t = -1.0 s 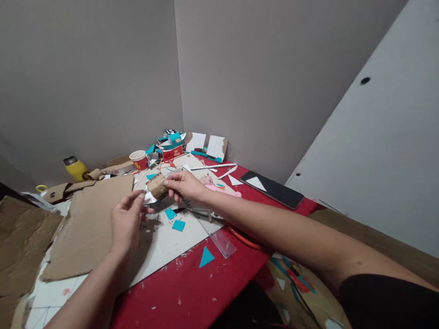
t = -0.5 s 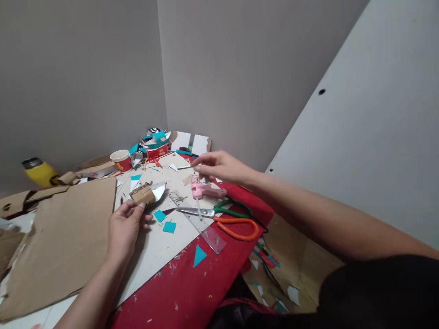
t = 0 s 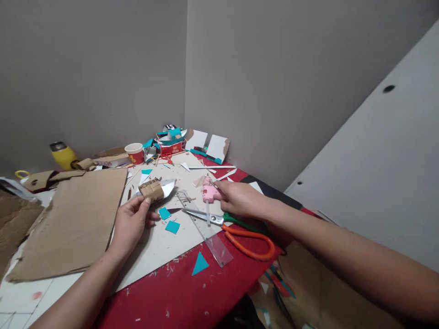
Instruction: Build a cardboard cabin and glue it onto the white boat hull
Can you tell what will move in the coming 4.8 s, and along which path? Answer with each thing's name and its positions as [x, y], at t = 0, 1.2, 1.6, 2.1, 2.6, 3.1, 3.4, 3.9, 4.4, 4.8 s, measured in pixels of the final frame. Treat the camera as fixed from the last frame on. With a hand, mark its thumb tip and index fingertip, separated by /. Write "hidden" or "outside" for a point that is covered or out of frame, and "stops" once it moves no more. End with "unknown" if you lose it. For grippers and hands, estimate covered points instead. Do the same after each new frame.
pink hot glue gun: [212, 193] [193, 196] [202, 180] [252, 156] [209, 185] [192, 198] [186, 199] stops
left hand: [154, 198]/[153, 200] [158, 204]/[153, 188] [160, 219]/[167, 216] [193, 172]/[192, 167] [148, 197]/[140, 196] [157, 199]/[155, 197] stops
right hand: [224, 199]/[217, 193] [184, 210]/[168, 193] [191, 190]/[195, 205] [231, 161]/[220, 176] [198, 197]/[182, 184] [184, 211]/[169, 196] [179, 211]/[167, 197] stops

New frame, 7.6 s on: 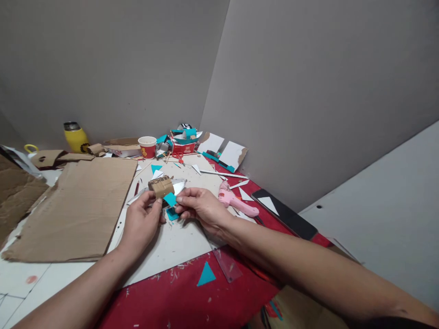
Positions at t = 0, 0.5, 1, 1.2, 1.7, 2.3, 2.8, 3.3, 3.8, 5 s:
white boat hull with brown cardboard cabin: [162, 188] [162, 187] [163, 187] [164, 186] [164, 187] [164, 187] [165, 187] [165, 187] [165, 189] [168, 212]
small teal square piece: [170, 199] [167, 197] [167, 199] [167, 199] [169, 201] [168, 201] [169, 202] [169, 201] [168, 200] [187, 212]
left hand: [163, 199]/[163, 198] [166, 200]/[166, 195] [167, 197]/[162, 198] [166, 197]/[163, 200] [167, 198]/[163, 201] [168, 198]/[162, 201] [169, 199]/[163, 202] [167, 196]/[162, 194] [157, 186]/[151, 182] [167, 203]/[184, 204]
right hand: [175, 199]/[178, 199] [174, 199]/[175, 198] [172, 199]/[175, 198] [171, 199]/[175, 199] [173, 194]/[176, 191] [170, 193]/[171, 195] [168, 194]/[170, 197] [171, 190]/[173, 197] [171, 188]/[174, 192] [203, 184]/[195, 192]

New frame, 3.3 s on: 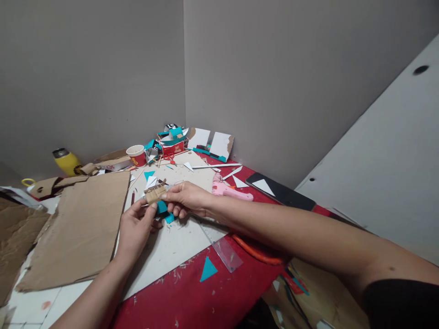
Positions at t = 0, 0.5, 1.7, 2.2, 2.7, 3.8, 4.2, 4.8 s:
white boat hull with brown cardboard cabin: [156, 195] [156, 196] [161, 219] [144, 202] [142, 202] [175, 193] [172, 208] [170, 200]
small teal square piece: [162, 207] [161, 207] [180, 215] [159, 197] [156, 195] [167, 202] [171, 222] [176, 211]
left hand: [158, 203]/[155, 202] [145, 197]/[141, 193] [158, 211]/[175, 208] [143, 207]/[153, 196] [139, 205]/[151, 195] [134, 199]/[145, 198] [133, 198]/[145, 196] [135, 197]/[151, 194]
right hand: [162, 197]/[164, 203] [162, 194]/[165, 198] [179, 188]/[177, 196] unknown

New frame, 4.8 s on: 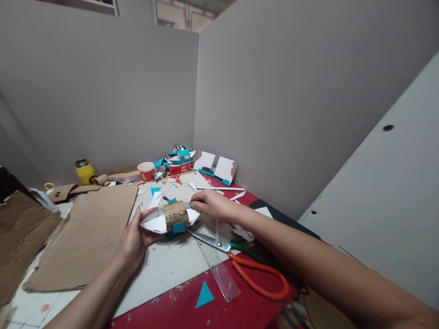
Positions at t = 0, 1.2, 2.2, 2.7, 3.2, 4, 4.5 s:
white boat hull with brown cardboard cabin: [174, 217] [173, 209] [167, 210] [173, 209] [173, 210] [172, 210] [167, 213]
pink hot glue gun: [231, 211] [231, 211] [231, 211] [231, 211] [231, 211] [228, 209] [231, 202]
small teal square piece: [178, 228] [179, 217] [178, 211] [184, 207] [184, 207] [182, 207] [179, 209]
left hand: [143, 210]/[157, 208] [155, 213]/[153, 207] [159, 218]/[155, 214] [163, 218]/[157, 214] [164, 221]/[160, 218] [163, 221]/[157, 214] [157, 223]/[153, 219]
right hand: [194, 205]/[192, 211] [190, 200]/[187, 201] [184, 186]/[180, 187] unknown

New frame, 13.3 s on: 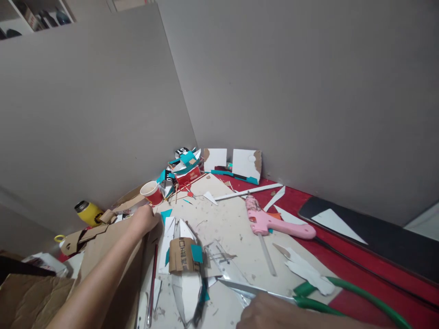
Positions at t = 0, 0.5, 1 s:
left hand: [157, 216]/[154, 221] [154, 221]/[154, 224] [196, 265]/[190, 275]

